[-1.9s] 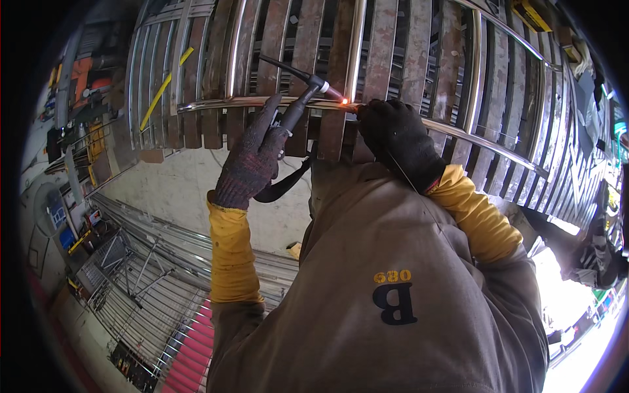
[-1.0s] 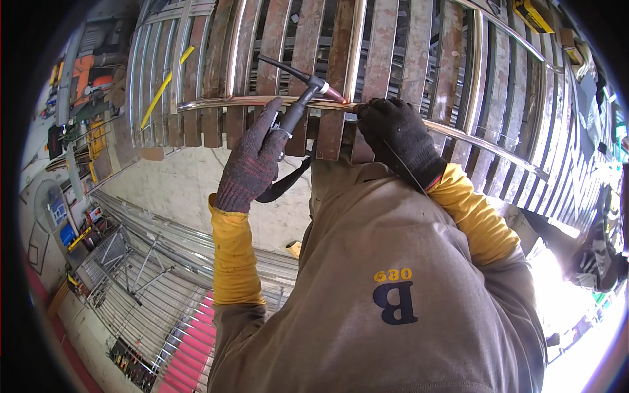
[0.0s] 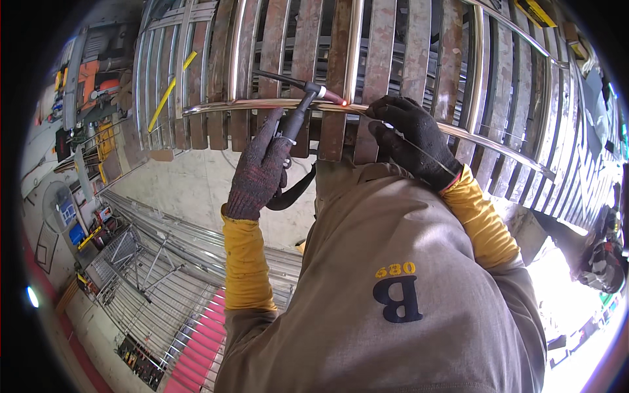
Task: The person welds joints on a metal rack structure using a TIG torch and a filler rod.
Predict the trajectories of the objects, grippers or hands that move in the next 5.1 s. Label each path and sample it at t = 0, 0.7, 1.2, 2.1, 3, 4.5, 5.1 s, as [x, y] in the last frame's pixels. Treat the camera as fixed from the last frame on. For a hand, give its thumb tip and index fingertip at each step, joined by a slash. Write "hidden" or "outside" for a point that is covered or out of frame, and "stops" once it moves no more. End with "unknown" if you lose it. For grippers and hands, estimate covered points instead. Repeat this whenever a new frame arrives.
TIG welding torch with pink nozzle: [301, 109] [300, 109] [300, 109] [303, 112] [294, 115] [301, 98] [276, 78]
thin metal filler rod: [425, 152] [434, 153] [428, 142] [429, 137] [422, 132] [416, 133] [407, 131]
left hand: [284, 143]/[281, 113] [282, 139]/[283, 119] [282, 146]/[278, 112] [290, 151]/[285, 127] [281, 148]/[278, 122] [273, 124]/[282, 96] [247, 92]/[255, 82]
right hand: [378, 129]/[373, 114] [383, 130]/[376, 120] [386, 131]/[377, 116] [388, 129]/[377, 115] [393, 125]/[385, 110] [390, 132]/[392, 115] [387, 134]/[398, 114]

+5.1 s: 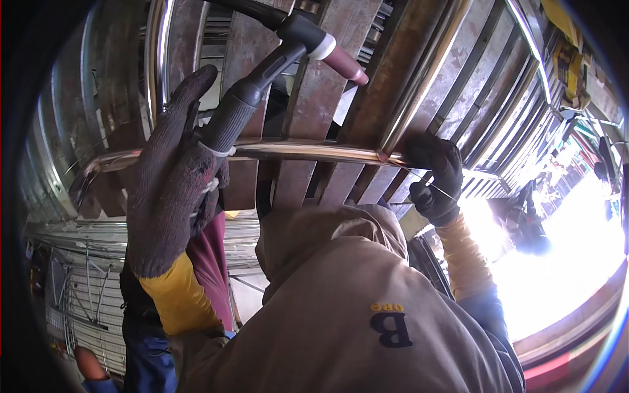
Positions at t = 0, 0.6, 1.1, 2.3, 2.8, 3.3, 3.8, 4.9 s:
TIG welding torch with pink nozzle: [258, 83] [277, 93] [263, 88] [321, 188] [322, 191] [326, 190] [320, 198] [321, 200]
thin metal filler rod: [430, 184] [433, 187] [433, 188] [440, 169] [444, 171] [443, 169] [439, 153] [436, 153]
left hand: [204, 133]/[197, 78] [209, 138]/[199, 94] [218, 137]/[207, 91] [323, 247]/[284, 214] [324, 248]/[287, 219] [323, 246]/[296, 210] [324, 248]/[287, 216] [327, 245]/[304, 215]
right hand: [408, 182]/[414, 147] [400, 184]/[412, 156] [394, 188]/[411, 151] [410, 167]/[402, 151] [414, 172]/[406, 153] [411, 167]/[404, 154] [405, 157]/[397, 141] [405, 155]/[398, 145]

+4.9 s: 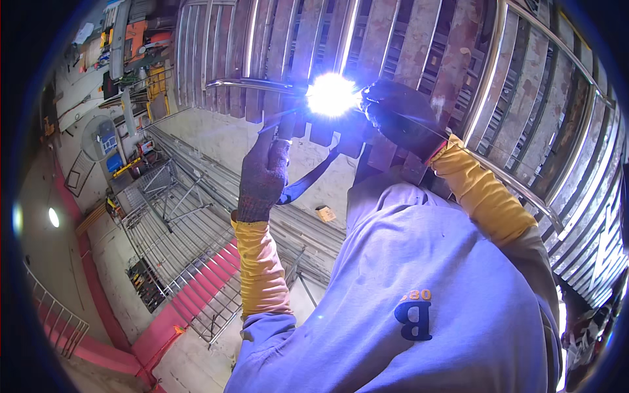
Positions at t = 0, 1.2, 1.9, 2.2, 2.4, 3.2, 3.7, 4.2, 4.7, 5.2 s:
thin metal filler rod: [418, 122] [428, 104] [426, 103] [430, 113] stops
left hand: [284, 142]/[282, 122] [284, 146]/[282, 126] [293, 150]/[278, 129] [296, 151]/[282, 131] stops

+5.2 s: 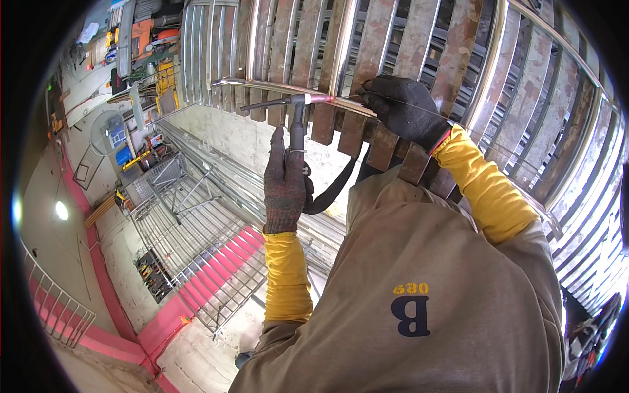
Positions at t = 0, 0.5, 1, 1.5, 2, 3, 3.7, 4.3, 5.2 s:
TIG welding torch with pink nozzle: [297, 121] [300, 124] [301, 126] [308, 122] [307, 125] [305, 131] [304, 132] [304, 132] [302, 138]
thin metal filler rod: [430, 112] [431, 103] [422, 83] [447, 66] [445, 69] [411, 55] [422, 64] [425, 67] [419, 71]
left hand: [299, 152]/[285, 132] [305, 153]/[289, 136] [305, 159]/[285, 132] [311, 154]/[295, 135] [312, 154]/[296, 136] [313, 163]/[292, 148] [319, 163]/[290, 144] [316, 161]/[290, 147] [322, 169]/[299, 140]
right hand: [370, 98]/[365, 89] [369, 95]/[365, 85] [367, 93]/[362, 81] [400, 115]/[388, 105] [363, 79]/[353, 71] [357, 85]/[343, 69] [353, 86]/[337, 65] [353, 86]/[338, 66] [348, 85]/[333, 71]

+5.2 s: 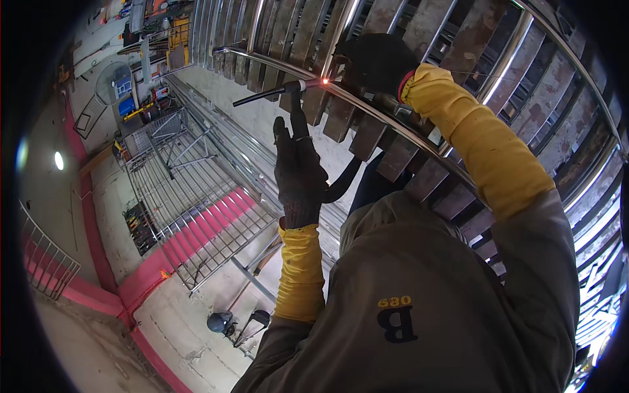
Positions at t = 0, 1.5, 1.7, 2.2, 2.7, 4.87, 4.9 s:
TIG welding torch with pink nozzle: [297, 110] [317, 100] [307, 108] [308, 108] [310, 106] stops
thin metal filler rod: [432, 67] hidden hidden [444, 69] stops
left hand: [311, 143]/[293, 111] [322, 135]/[300, 117] [323, 131]/[302, 106] [317, 139]/[292, 123] [320, 137]/[293, 121] [330, 140]/[301, 119] [330, 140]/[302, 119]

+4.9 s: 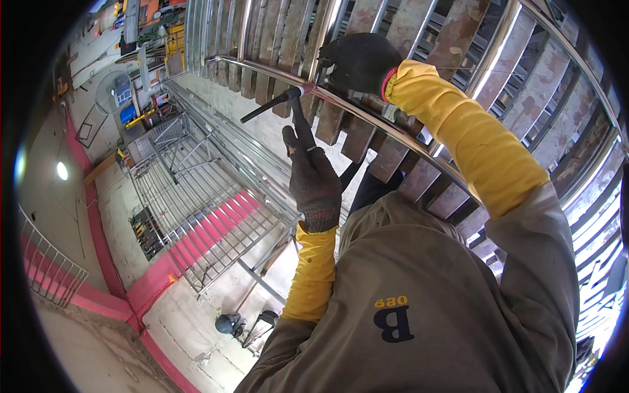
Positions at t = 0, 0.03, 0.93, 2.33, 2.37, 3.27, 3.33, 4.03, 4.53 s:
TIG welding torch with pink nozzle: [299, 116] [298, 116] [292, 113] [245, 146] [241, 145] [255, 40] [261, 37] [278, 38] [275, 38]
thin metal filler rod: [428, 66] [427, 66] [429, 49] [383, 43] [381, 44] [475, 145] [474, 146] [568, 114] hidden
left hand: [315, 148]/[286, 130] [316, 149]/[287, 130] [303, 145]/[273, 122] [261, 167]/[265, 163] [259, 165]/[263, 161] [259, 65]/[266, 65] [265, 63]/[270, 63] [280, 63]/[282, 64] [278, 64]/[282, 63]
right hand: [338, 74]/[326, 57] [338, 73]/[326, 57] [341, 73]/[326, 59] [336, 37]/[335, 40] [338, 36]/[338, 39] [512, 120]/[519, 100] [507, 123]/[517, 102] [553, 113]/[571, 98] [507, 94]/[486, 73]

